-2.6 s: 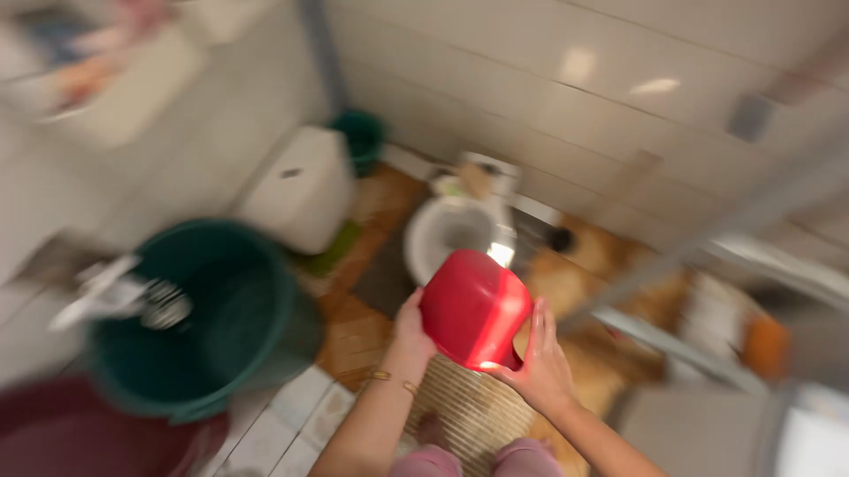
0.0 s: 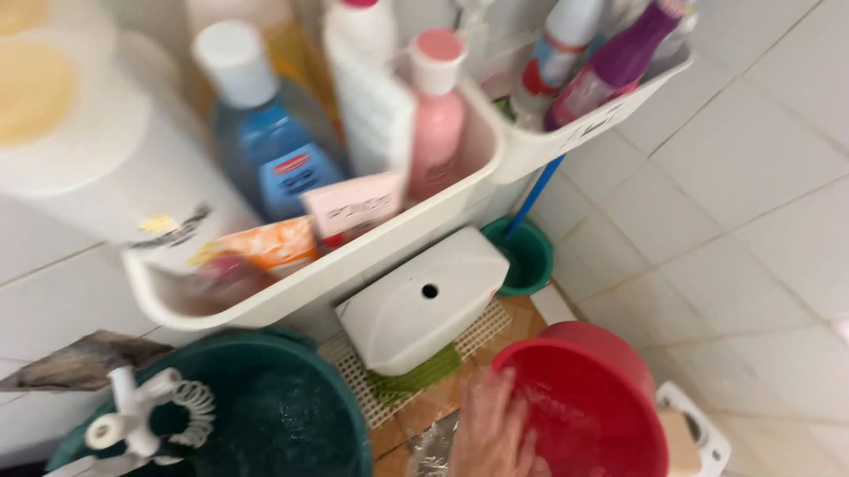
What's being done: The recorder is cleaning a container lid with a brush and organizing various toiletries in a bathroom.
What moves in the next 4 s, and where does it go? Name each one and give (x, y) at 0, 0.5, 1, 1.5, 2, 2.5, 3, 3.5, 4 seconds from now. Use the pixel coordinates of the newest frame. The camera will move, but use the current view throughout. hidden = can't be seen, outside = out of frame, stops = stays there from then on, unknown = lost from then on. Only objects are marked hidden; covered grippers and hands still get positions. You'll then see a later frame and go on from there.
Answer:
red plastic water dipper: hidden hidden (636, 278) (641, 305) (761, 269) outside outside outside outside
purple bottle: (610, 69) (610, 69) (610, 69) (614, 62) (682, 163) (686, 311) (697, 306) (723, 261) outside

